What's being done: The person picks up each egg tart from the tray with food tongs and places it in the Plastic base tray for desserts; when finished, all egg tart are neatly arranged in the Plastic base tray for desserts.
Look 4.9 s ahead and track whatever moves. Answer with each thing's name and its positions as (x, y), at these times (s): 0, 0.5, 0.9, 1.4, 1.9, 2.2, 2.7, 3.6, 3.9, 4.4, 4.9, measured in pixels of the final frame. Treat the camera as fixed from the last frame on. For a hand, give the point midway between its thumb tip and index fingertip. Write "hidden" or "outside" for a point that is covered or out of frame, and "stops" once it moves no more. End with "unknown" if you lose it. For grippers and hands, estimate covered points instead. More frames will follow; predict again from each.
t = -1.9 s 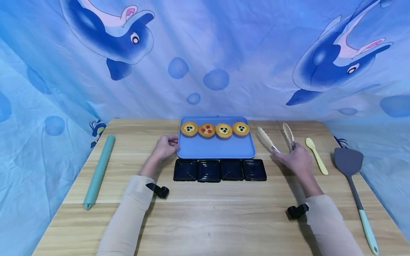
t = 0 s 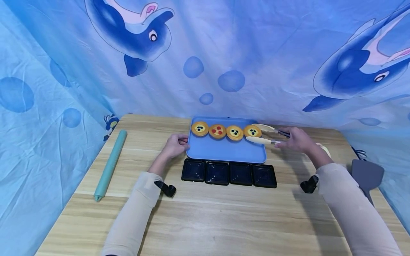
food tongs with cream tips: (278, 137) (280, 137) (285, 140) (294, 152) (301, 168) (299, 173) (299, 175) (294, 160) (285, 151) (268, 140) (260, 139)
egg tart with blueberries: (252, 132) (254, 132) (257, 134) (262, 147) (267, 166) (267, 170) stops
right hand: (275, 138) (277, 137) (283, 140) (291, 153) (296, 171) (297, 175) (297, 178) (292, 160) (283, 149) (268, 140) (258, 139)

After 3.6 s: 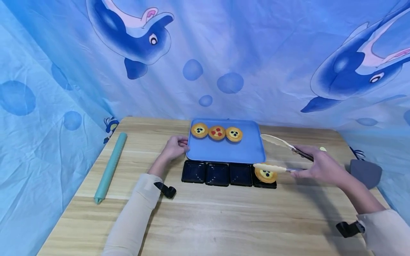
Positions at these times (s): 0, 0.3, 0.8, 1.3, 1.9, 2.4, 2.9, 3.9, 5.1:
food tongs with cream tips: (293, 160) (283, 151) (267, 141) (259, 139) (257, 139) (259, 137) (265, 141) (275, 162) (271, 172)
egg tart with blueberries: (234, 134) (234, 134) (234, 134) (234, 134) (234, 134) (236, 133) (239, 138) (246, 160) (241, 171)
right hand: (291, 160) (282, 150) (267, 141) (257, 140) (254, 139) (257, 138) (263, 142) (273, 164) (268, 173)

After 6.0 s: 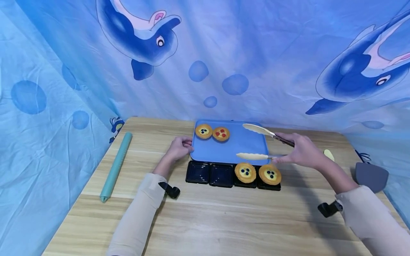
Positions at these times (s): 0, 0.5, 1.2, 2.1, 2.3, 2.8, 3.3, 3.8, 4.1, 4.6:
food tongs with cream tips: (275, 146) (257, 137) (244, 136) (245, 135) (246, 136) (252, 145) (252, 158) (251, 165) (249, 169) (249, 168)
egg tart with red berries: (221, 134) (221, 134) (221, 134) (222, 132) (223, 134) (225, 145) (223, 159) (222, 167) (221, 171) (221, 172)
right hand: (272, 148) (254, 137) (241, 136) (242, 136) (243, 136) (249, 147) (249, 160) (248, 166) (246, 169) (247, 170)

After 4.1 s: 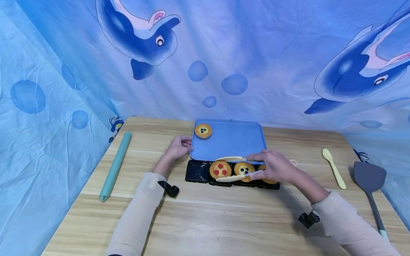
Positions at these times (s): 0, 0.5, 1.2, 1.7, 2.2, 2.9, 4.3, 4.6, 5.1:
food tongs with cream tips: (248, 168) (248, 168) (250, 161) (246, 146) (229, 136) (224, 134) (226, 145) (226, 153) (224, 163)
egg tart with blueberries: (203, 131) (203, 131) (203, 131) (203, 131) (203, 131) (203, 130) (200, 145) (199, 154) (198, 165)
right hand: (246, 169) (246, 169) (249, 162) (243, 147) (226, 136) (220, 134) (223, 147) (223, 155) (222, 164)

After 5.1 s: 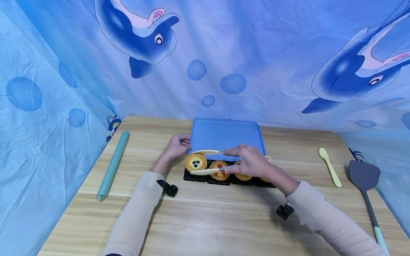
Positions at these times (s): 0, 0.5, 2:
food tongs with cream tips: (223, 161) (222, 163) (248, 158)
right hand: (220, 163) (220, 165) (246, 160)

